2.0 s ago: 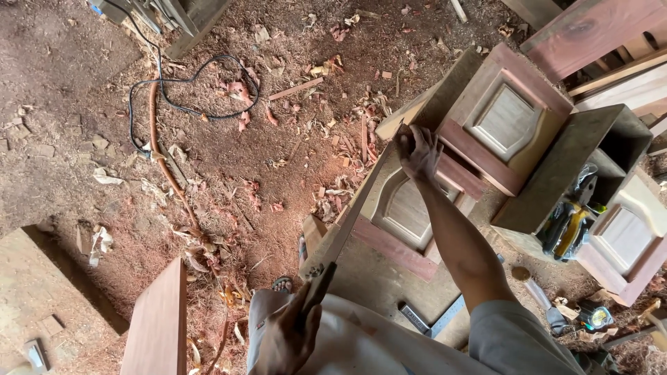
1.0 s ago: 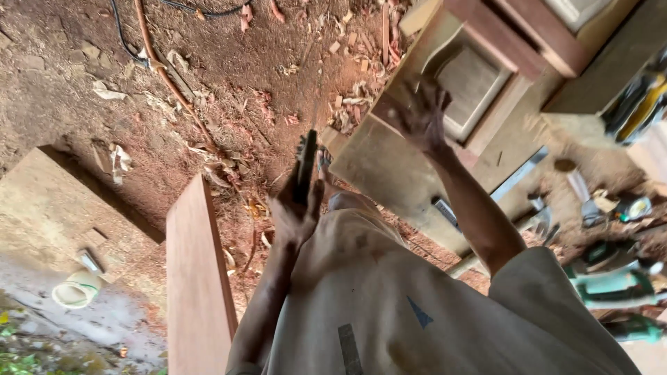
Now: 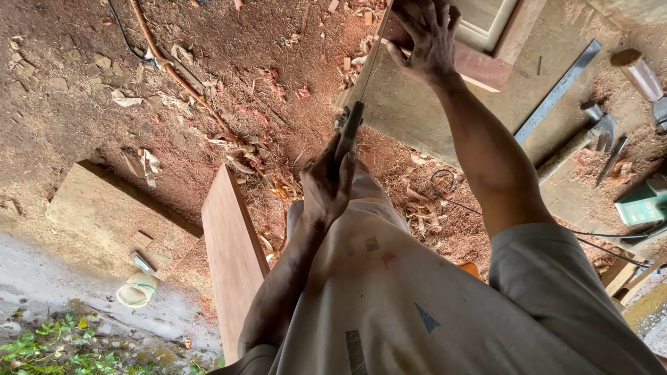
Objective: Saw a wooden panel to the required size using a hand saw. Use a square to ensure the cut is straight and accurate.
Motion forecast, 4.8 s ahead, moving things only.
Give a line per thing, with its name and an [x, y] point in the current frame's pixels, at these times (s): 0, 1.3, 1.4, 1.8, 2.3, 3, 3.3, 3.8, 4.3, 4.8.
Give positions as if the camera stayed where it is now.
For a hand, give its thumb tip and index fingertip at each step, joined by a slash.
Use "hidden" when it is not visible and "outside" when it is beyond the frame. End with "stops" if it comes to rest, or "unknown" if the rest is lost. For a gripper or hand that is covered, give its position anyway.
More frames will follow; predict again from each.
hand saw with dark handle: [363, 83] [358, 93] [352, 110] [372, 54] [376, 45] [343, 137] [383, 11] [348, 118] [345, 134] outside
left hand: [349, 154]/[352, 125] [335, 175]/[340, 144] [332, 186]/[336, 155] [364, 120]/[363, 101] [364, 104]/[370, 81] [317, 224]/[320, 197] [371, 71]/[374, 50] [342, 197]/[330, 167] [331, 212]/[327, 184] [389, 54]/[381, 48]
right hand: [385, 41]/[393, 4] [379, 44]/outside [378, 45]/outside [381, 44]/outside [382, 46]/outside [380, 49]/outside [381, 48]/outside [386, 48]/outside [383, 51]/outside [383, 48]/outside

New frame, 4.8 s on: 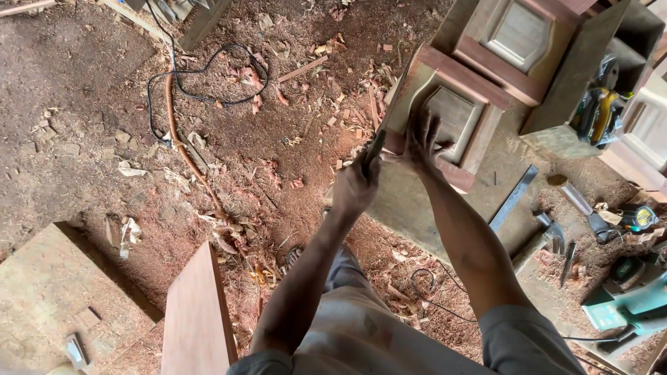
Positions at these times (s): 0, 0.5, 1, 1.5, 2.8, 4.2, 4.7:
hand saw with dark handle: [387, 120] [341, 220] [383, 126] [342, 231] [354, 222] [360, 195] [386, 133]
left hand: [383, 162]/[376, 157] [328, 295]/[328, 260] [381, 168]/[374, 157] [325, 295]/[325, 264] [325, 300]/[326, 271] [335, 260]/[342, 235] [374, 169]/[371, 162]

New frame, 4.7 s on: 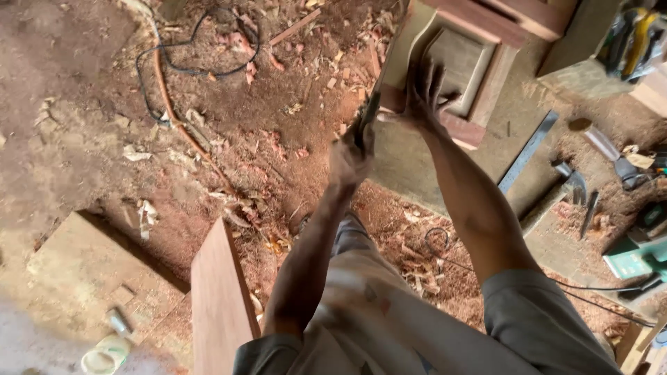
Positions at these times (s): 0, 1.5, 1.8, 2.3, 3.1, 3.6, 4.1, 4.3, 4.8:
hand saw with dark handle: [377, 89] [344, 183] [373, 106] [342, 191] [379, 94] [345, 182] [343, 193] [355, 148] [387, 82]
left hand: [368, 131]/[364, 123] [319, 267]/[325, 240] [368, 158]/[361, 141] [329, 252]/[331, 224] [371, 144]/[377, 127] [330, 246]/[333, 219] [327, 263]/[331, 230] [345, 212]/[338, 186] [380, 136]/[378, 126]
right hand: [375, 113]/[411, 54] [378, 113]/[413, 58] [378, 112]/[414, 53] [377, 114]/[415, 55] [381, 112]/[416, 53] [379, 113]/[417, 55] [379, 113]/[415, 57] [382, 113]/[416, 59] [393, 105]/[415, 55]

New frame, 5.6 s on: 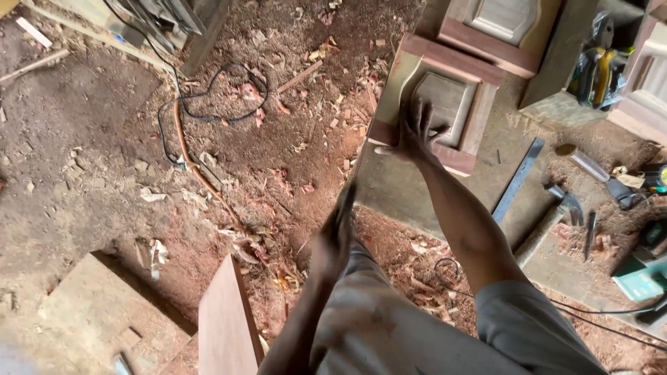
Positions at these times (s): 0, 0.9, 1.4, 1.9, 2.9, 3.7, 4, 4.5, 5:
hand saw with dark handle: [359, 167] [333, 237] [355, 179] [375, 120] [339, 233] [368, 144] [376, 116] [341, 222] [340, 218]
left hand: [357, 213]/[355, 192] [314, 308]/[320, 274] [345, 231]/[346, 205] [380, 157]/[378, 144] [322, 294]/[326, 261] [359, 187]/[363, 170] [378, 153]/[376, 141] [321, 283]/[325, 256] [326, 280]/[329, 252]

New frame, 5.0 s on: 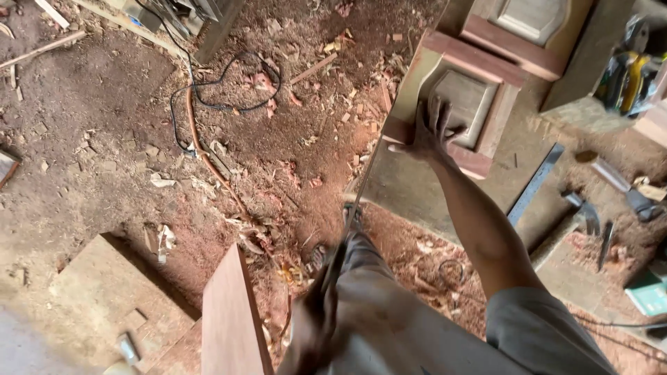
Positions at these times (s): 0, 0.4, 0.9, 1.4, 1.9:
hand saw with dark handle: [353, 208] [392, 108] [398, 108] [388, 117] [379, 112]
left hand: [336, 270]/[340, 242] [386, 136]/[384, 135] [387, 157]/[384, 134] [381, 150]/[384, 131] [428, 138]/[408, 125]
right hand: [386, 144]/[424, 92] [384, 142]/[422, 91] [386, 144]/[422, 93] [384, 141]/[416, 99] [369, 175]/[373, 133]

